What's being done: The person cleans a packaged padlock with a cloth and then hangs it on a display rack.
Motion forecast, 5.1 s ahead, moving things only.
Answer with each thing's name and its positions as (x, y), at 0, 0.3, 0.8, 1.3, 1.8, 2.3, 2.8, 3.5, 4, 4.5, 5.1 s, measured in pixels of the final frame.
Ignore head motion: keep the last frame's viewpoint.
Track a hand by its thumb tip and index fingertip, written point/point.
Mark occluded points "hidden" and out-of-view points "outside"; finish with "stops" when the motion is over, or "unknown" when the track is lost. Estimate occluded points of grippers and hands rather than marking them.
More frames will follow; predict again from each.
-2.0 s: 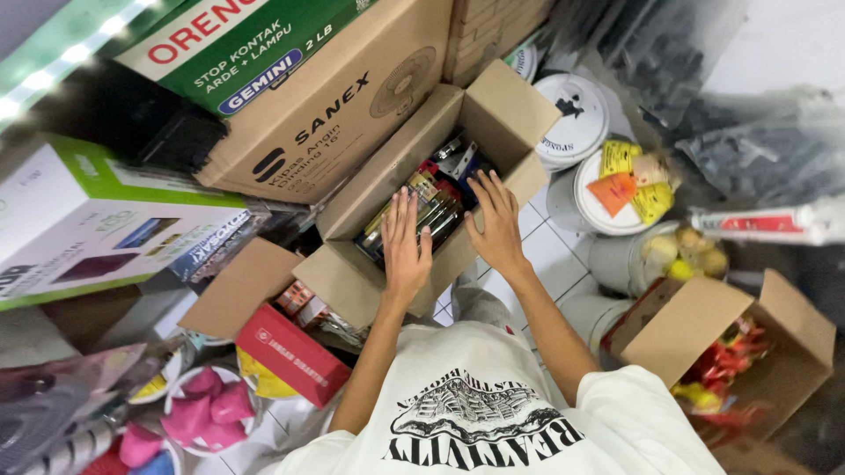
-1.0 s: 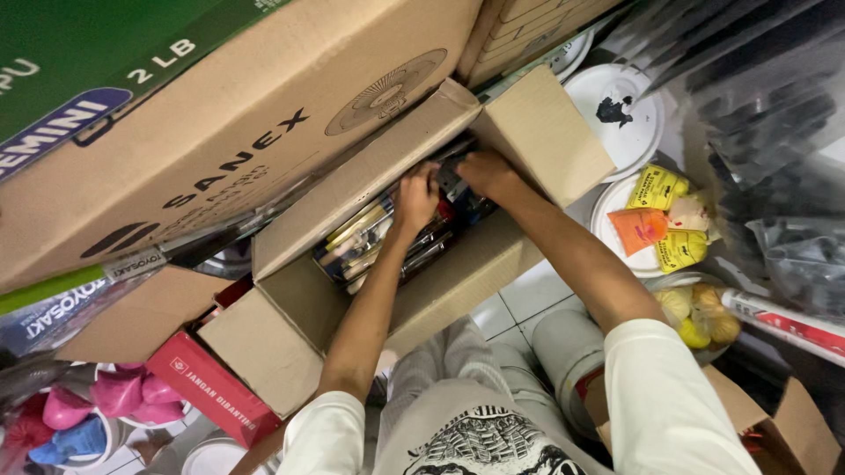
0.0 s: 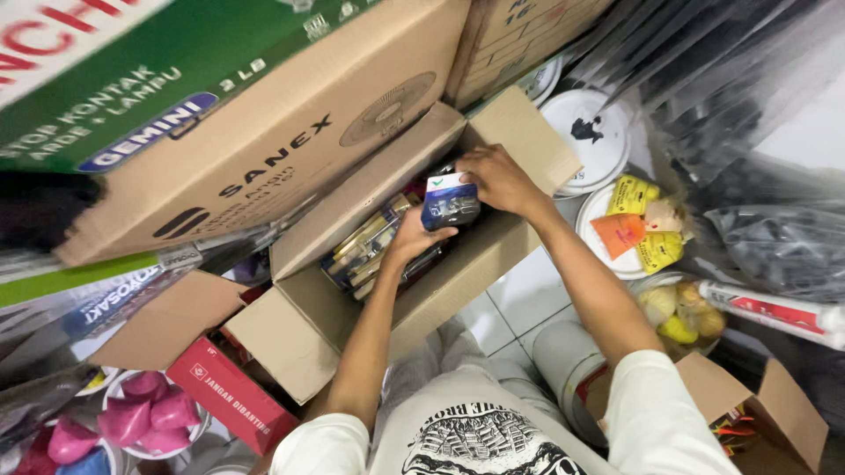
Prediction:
padlock in blue blister pack: (450, 201) (448, 203) (446, 195) (447, 198) (476, 206) stops
pale yellow cloth: hidden hidden hidden hidden hidden outside outside outside outside outside (545, 446)
left hand: (456, 233)/(449, 212) (448, 235)/(441, 224) (429, 210)/(427, 190) (423, 190)/(425, 176) (438, 229)/(446, 211) (483, 413)/(504, 397) outside outside outside outside outside
right hand: (469, 183)/(461, 175) (469, 179)/(468, 172) (458, 194)/(459, 196) (459, 187)/(458, 188) (489, 225)/(494, 197) (531, 434)/(555, 419) outside outside outside outside outside

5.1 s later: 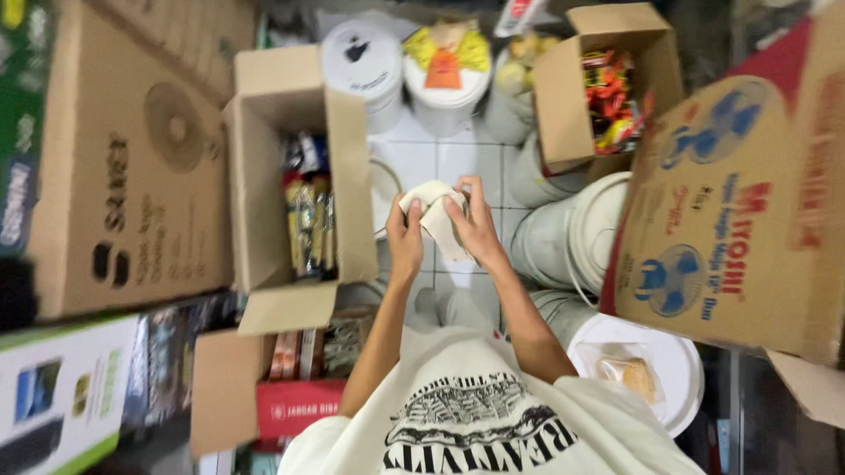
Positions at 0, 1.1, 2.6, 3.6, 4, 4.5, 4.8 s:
padlock in blue blister pack: (308, 153) (308, 153) (282, 149) (288, 91) (313, 81) (318, 77) (322, 78)
pale yellow cloth: (437, 215) (314, 158) (310, 113) (357, 80) (381, 72) (388, 64) (396, 73)
left hand: (416, 202)/(422, 198) (227, 219)/(246, 212) (276, 153)/(283, 156) (250, 66)/(260, 81) (273, 53)/(283, 63) (282, 43)/(289, 56) (278, 40)/(290, 44)
right hand: (446, 197)/(456, 182) (314, 124)/(297, 116) (283, 76)/(277, 70) (311, 65)/(309, 39) (337, 57)/(327, 18) (344, 47)/(352, 26) (348, 49)/(356, 43)

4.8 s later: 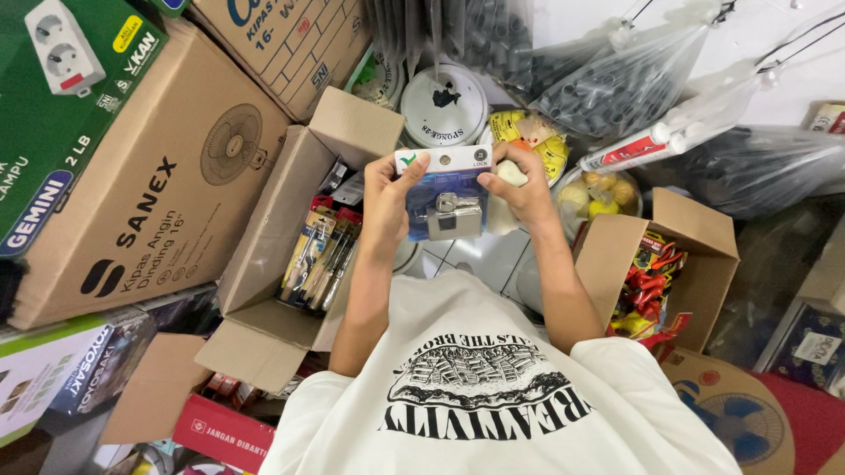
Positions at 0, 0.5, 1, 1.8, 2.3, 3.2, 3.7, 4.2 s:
padlock in blue blister pack: (444, 193) (441, 193) (434, 186) (442, 193) (440, 191) (426, 169) (437, 190) (457, 208)
pale yellow cloth: (506, 189) (503, 209) (501, 216) (506, 214) (502, 208) (504, 195) (471, 160) (492, 143)
left hand: (425, 157)/(432, 160) (417, 154)/(426, 157) (404, 150)/(414, 153) (412, 153)/(425, 157) (411, 151)/(423, 155) (435, 209)/(415, 170) (462, 220)/(456, 200) (457, 233)/(452, 208)
right hand: (481, 180)/(491, 175) (482, 202)/(491, 199) (479, 217)/(486, 211) (488, 200)/(486, 193) (482, 188)/(483, 195) (508, 180)/(516, 148) (461, 192)/(443, 164) (504, 195)/(482, 180)

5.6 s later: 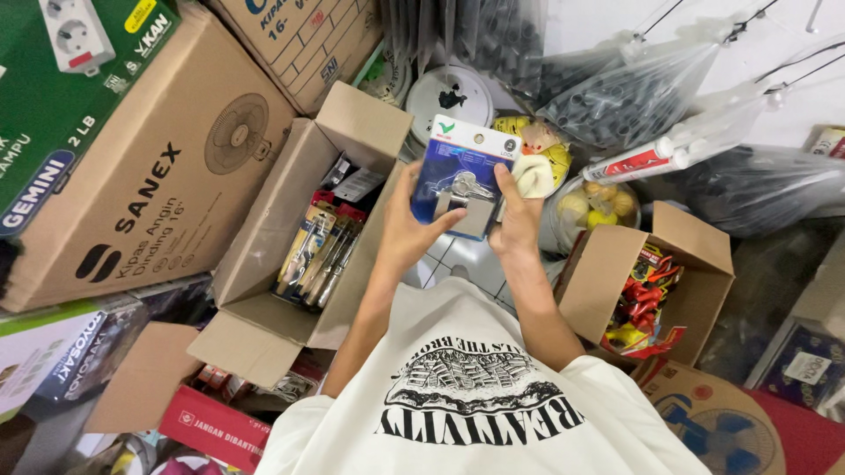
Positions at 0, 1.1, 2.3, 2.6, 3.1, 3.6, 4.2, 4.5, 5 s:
padlock in blue blister pack: (463, 177) (450, 180) (442, 188) (433, 181) (439, 190) (445, 198) (417, 194) (429, 194) (420, 194)
pale yellow cloth: (531, 177) (531, 182) (510, 180) (485, 212) (473, 248) (483, 216) (424, 247) (435, 193) (437, 186)
left hand: (465, 211)/(432, 160) (478, 218)/(393, 135) (462, 223)/(404, 146) (451, 209)/(397, 143) (444, 219)/(431, 149) (426, 215)/(455, 199) (381, 190)/(435, 164) (408, 189)/(440, 172) (401, 192)/(434, 169)
right hand: (500, 167)/(512, 148) (486, 182)/(513, 143) (477, 183)/(487, 163) (462, 207)/(467, 200) (449, 247)/(453, 240) (470, 196)/(476, 176) (419, 260)/(397, 216) (432, 207)/(423, 152) (438, 199)/(425, 148)

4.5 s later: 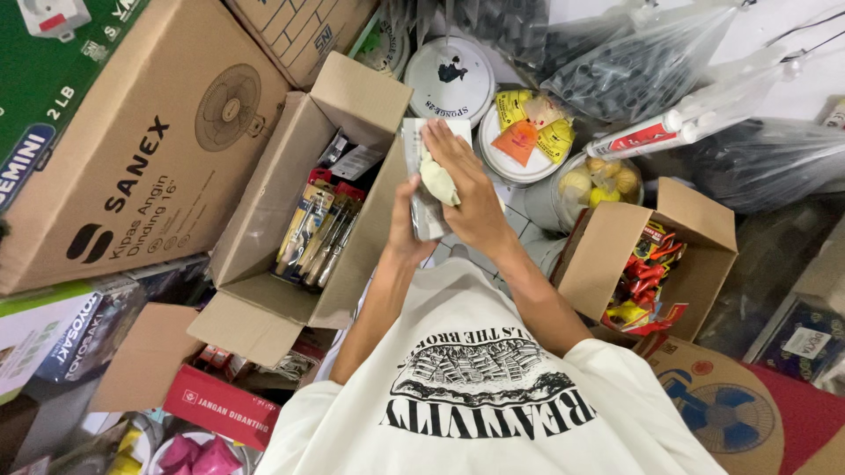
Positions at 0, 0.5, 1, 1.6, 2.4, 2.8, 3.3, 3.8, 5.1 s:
padlock in blue blister pack: (433, 178) (423, 178) (424, 174) (406, 166) (444, 158) (419, 145) (410, 148) (404, 153) (457, 192)
pale yellow cloth: (440, 178) (441, 170) (445, 177) (458, 232) (534, 178) (496, 195) (453, 220) (460, 196) (465, 136)
left hand: (412, 174)/(445, 155) (404, 177)/(439, 152) (405, 180)/(444, 154) (378, 178)/(424, 134) (409, 166)/(420, 145) (391, 164)/(390, 141) (379, 165)/(377, 145) (377, 169)/(378, 147) (431, 188)/(446, 176)
right hand: (437, 192)/(427, 134) (443, 184)/(429, 130) (464, 192)/(442, 129) (460, 236)/(444, 197) (521, 172)/(534, 147) (501, 190)/(518, 155) (443, 212)/(449, 179) (449, 194)/(454, 164) (457, 144)/(451, 105)

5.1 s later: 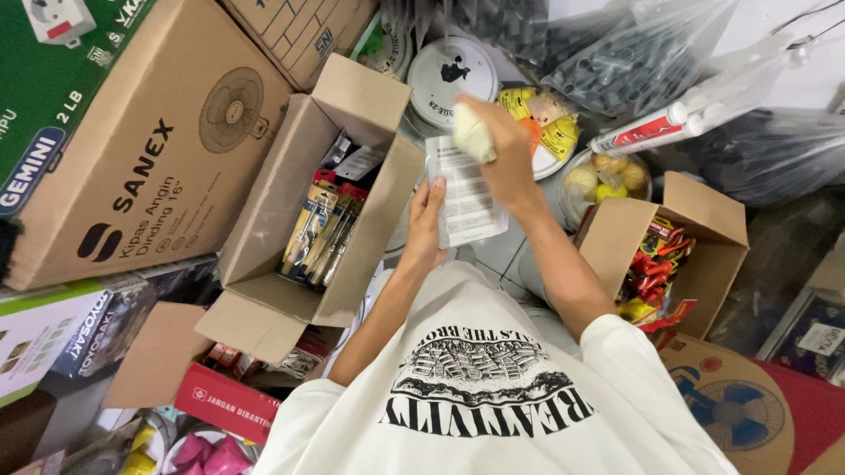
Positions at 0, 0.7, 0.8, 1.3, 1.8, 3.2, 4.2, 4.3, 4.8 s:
padlock in blue blister pack: (465, 189) (473, 178) (475, 170) (441, 185) (447, 188) (446, 187) (428, 181) (431, 184) (452, 205)
pale yellow cloth: (473, 132) (537, 176) (532, 176) (498, 185) (464, 194) (465, 229) (501, 223) (517, 218) (488, 186)
left hand: (439, 185)/(453, 173) (453, 176)/(432, 143) (480, 193)/(424, 141) (447, 184)/(458, 161) (422, 177)/(461, 169) (414, 167)/(472, 161) (388, 162)/(448, 140) (389, 162)/(454, 144) (418, 185)/(452, 173)
right hand: (465, 140)/(459, 101) (496, 184)/(500, 163) (493, 180)/(502, 161) (506, 181)/(492, 160) (455, 201)/(446, 174) (457, 246)/(445, 233) (492, 232)/(486, 225) (507, 214)/(509, 199) (484, 214)/(461, 177)

